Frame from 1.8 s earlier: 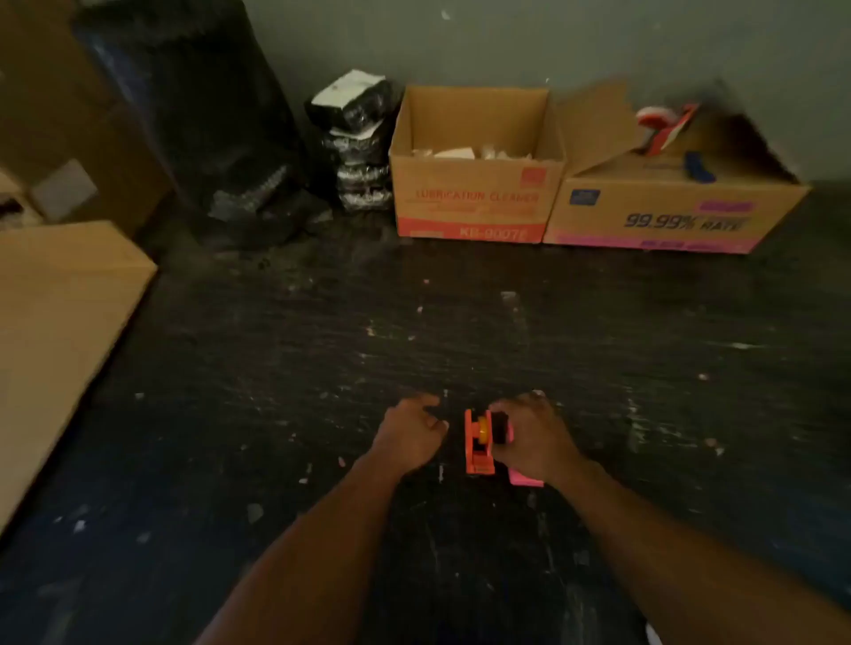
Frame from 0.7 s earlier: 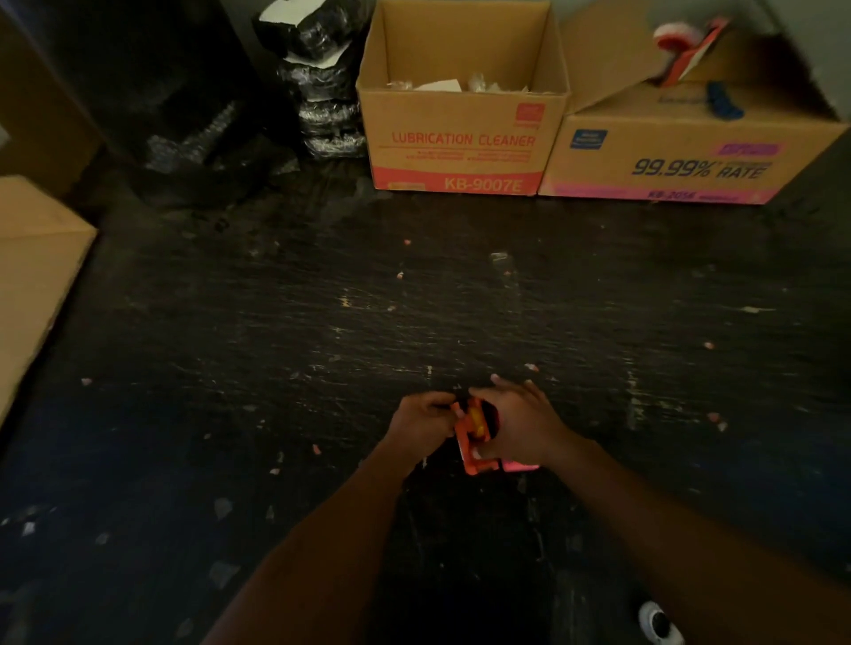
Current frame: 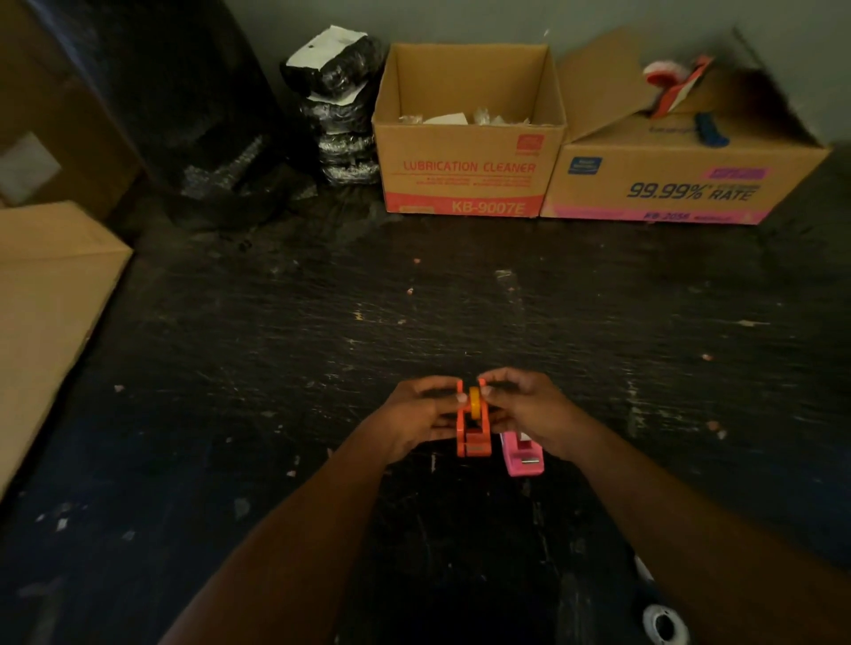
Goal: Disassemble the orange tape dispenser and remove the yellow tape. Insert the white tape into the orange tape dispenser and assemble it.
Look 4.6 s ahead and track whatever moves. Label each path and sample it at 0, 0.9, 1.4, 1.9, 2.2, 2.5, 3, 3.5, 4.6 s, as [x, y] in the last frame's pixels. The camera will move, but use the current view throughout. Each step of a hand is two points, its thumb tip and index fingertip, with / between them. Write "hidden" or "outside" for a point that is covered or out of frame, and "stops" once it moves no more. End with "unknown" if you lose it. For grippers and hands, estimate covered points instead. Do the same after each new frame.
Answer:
orange tape dispenser body: [477, 426] [489, 445] [496, 469] [561, 572] [565, 619] [564, 577] [513, 465] [512, 462] outside
orange dispenser side plate: [460, 419] [418, 431] [414, 450] [408, 472] [408, 472] [408, 472] [415, 443] [420, 439] [410, 456]
yellow tape roll: [475, 403] [484, 425] [494, 437] [479, 554] [478, 580] stops
left hand: [467, 400]/[468, 384] [433, 437]/[415, 402] [494, 461]/[489, 428] [494, 588]/[481, 542] [493, 611]/[475, 551] [474, 558]/[451, 510] [430, 459]/[419, 430] [431, 450]/[420, 424] outside/[662, 605]
right hand: [482, 393]/[474, 383] [494, 414]/[483, 402] [499, 436]/[491, 422] [562, 533]/[545, 517] [562, 580]/[550, 562] [567, 536]/[552, 520] [516, 433]/[503, 423] [512, 429]/[504, 415] outside/[750, 632]

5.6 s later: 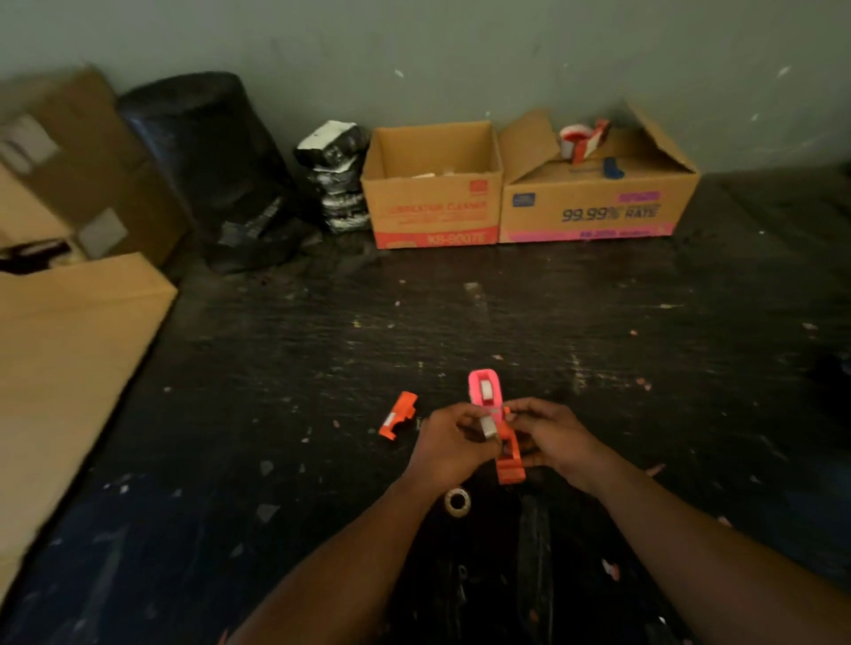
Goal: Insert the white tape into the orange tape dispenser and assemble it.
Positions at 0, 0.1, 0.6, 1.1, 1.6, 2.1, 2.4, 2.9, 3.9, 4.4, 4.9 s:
orange tape dispenser body: [509, 452] [485, 437] [411, 372] [420, 360] [427, 369] [421, 359] [421, 358] [416, 358] [420, 381] stops
orange dispenser side plate: [398, 415] [398, 415] [398, 415] [398, 415] [403, 406] [419, 373] [421, 377] [421, 376] [428, 404] stops
white tape roll: [488, 426] [476, 409] [424, 367] [434, 366] [439, 375] [436, 362] [436, 361] [430, 361] [432, 387] stops
left hand: [500, 452]/[498, 424] [484, 428]/[476, 401] [418, 370]/[423, 359] [415, 365]/[417, 361] [421, 410]/[406, 397] [427, 361]/[430, 365] [428, 363]/[430, 366] [422, 364]/[424, 364] [420, 391]/[422, 379] [425, 397]/[431, 379] [427, 399]/[429, 377]
right hand: [507, 419]/[496, 411] [487, 407]/[478, 395] [437, 362]/[429, 356] [445, 364]/[439, 357] [450, 373]/[444, 366] [445, 361]/[440, 353] [446, 359]/[441, 351] [442, 365]/[438, 359] [449, 388]/[444, 389] [432, 391]/[432, 406] [435, 399]/[432, 409]

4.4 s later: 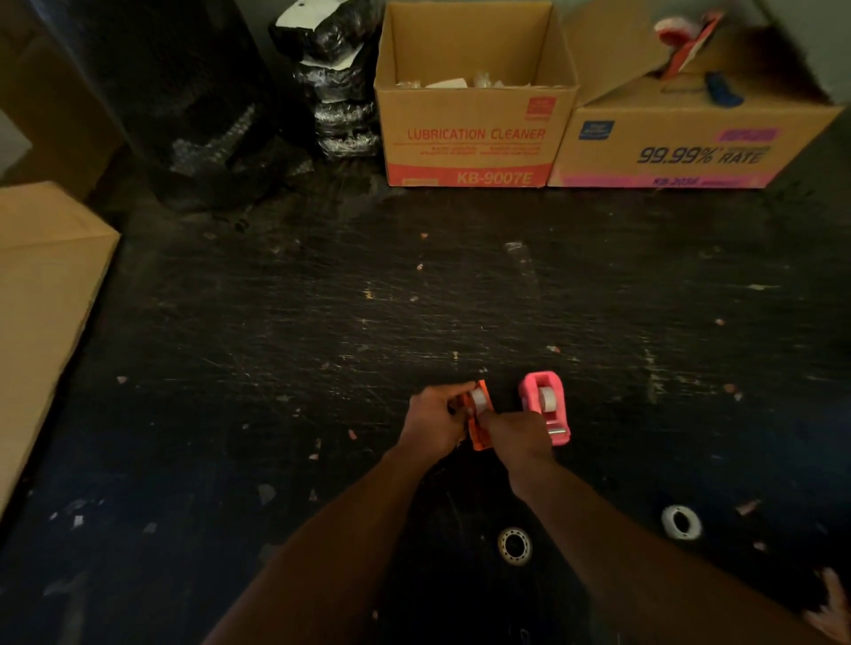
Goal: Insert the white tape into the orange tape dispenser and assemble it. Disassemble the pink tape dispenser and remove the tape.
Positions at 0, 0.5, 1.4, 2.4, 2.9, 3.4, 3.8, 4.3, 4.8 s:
orange tape dispenser body: [481, 418] [482, 417] [487, 418] [500, 422] stops
thin whitish tape roll: [548, 399] [548, 399] [548, 399] [551, 399] [556, 393] [579, 421] [585, 467] [566, 547] [566, 546]
small clear tape spindle: hidden hidden hidden hidden hidden [571, 420] [575, 465] [511, 541] [591, 537]
left hand: [468, 407]/[473, 380] [470, 409]/[469, 377] [466, 407]/[469, 370] [535, 393]/[538, 383] [537, 388]/[541, 379] [571, 430]/[575, 414] [575, 473]/[568, 456] [505, 548]/[504, 536] [584, 546]/[583, 533]
right hand: [480, 405]/[479, 423] [484, 415]/[482, 430] [493, 447]/[488, 453] [552, 417]/[538, 382] [561, 403]/[552, 380] [593, 438]/[576, 414] [590, 488]/[582, 459] [564, 575]/[552, 534] [688, 575]/[675, 501]

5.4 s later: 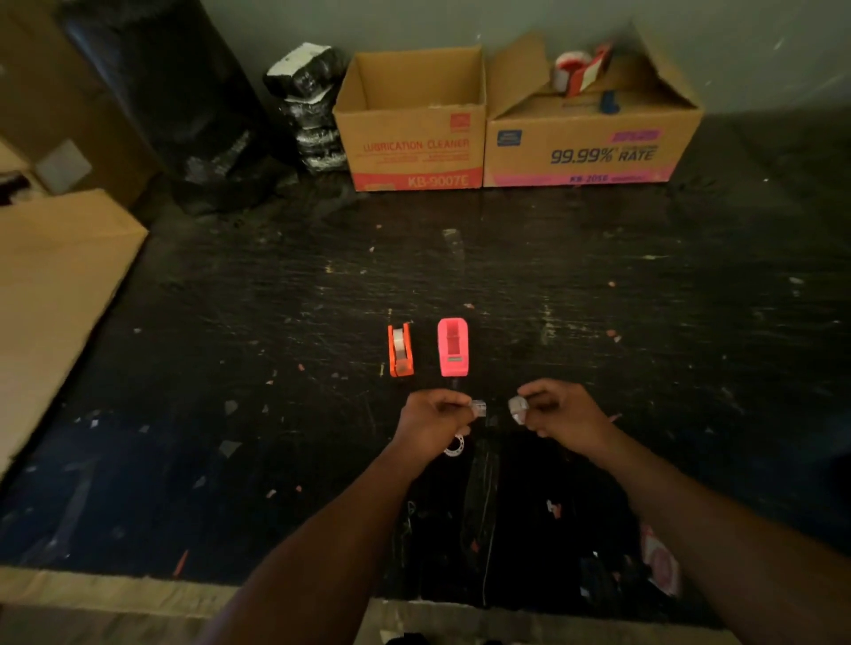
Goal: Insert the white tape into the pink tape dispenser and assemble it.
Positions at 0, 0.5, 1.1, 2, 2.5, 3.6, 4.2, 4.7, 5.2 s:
white tape roll: [519, 410] [471, 366] [445, 339] [453, 335] [454, 335] [452, 333] [454, 337] stops
small clear tape spindle: [479, 408] [462, 367] [439, 339] hidden hidden hidden hidden hidden hidden
left hand: [474, 414]/[474, 404] [457, 369]/[461, 362] [435, 342]/[438, 332] [439, 348]/[456, 341] [443, 350]/[454, 340] [434, 352]/[449, 346] [428, 347]/[448, 340] [434, 350]/[452, 334] [439, 353]/[452, 345]
right hand: [519, 419]/[516, 399] [472, 373]/[470, 351] [447, 329]/[447, 324] [452, 331]/[454, 331] [451, 327]/[454, 334] [452, 325]/[454, 334] [456, 334]/[458, 343] [460, 332]/[459, 338] [463, 330]/[460, 336]

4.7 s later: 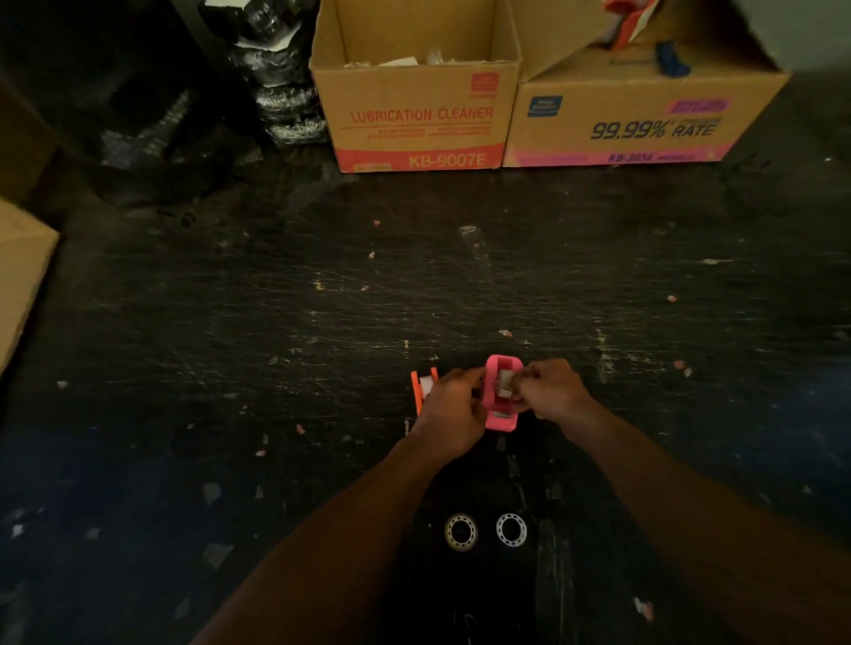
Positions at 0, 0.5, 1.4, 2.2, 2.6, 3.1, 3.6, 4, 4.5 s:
left hand: [475, 404]/[495, 379] [480, 405]/[494, 391] [479, 408]/[499, 391] [487, 409]/[497, 379] [489, 410]/[497, 378] [489, 412]/[504, 370] [488, 391]/[502, 362] [485, 397]/[512, 356] [498, 404]/[510, 364]
right hand: [509, 380]/[508, 387] [511, 377]/[510, 386] [508, 368]/[509, 379] [516, 380]/[512, 386] [519, 381]/[515, 387] [512, 381]/[517, 392] [507, 389]/[515, 406] [508, 390]/[506, 399] [511, 427]/[508, 435]

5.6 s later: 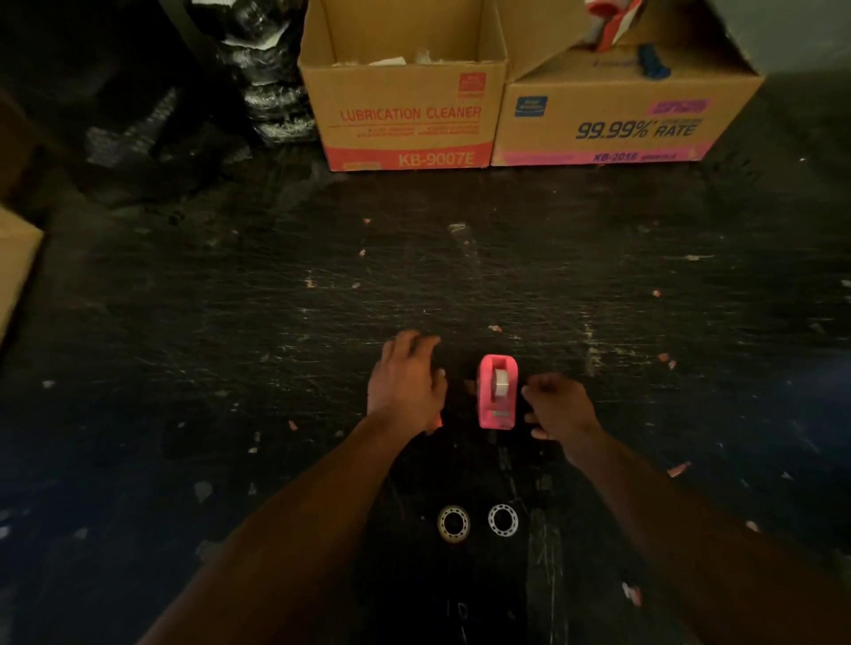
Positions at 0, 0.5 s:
orange tape dispenser body: [435, 422] [429, 396]
left hand: [440, 369]/[433, 333] [408, 369]/[411, 353]
right hand: [526, 388]/[521, 384] [517, 377]/[514, 368]

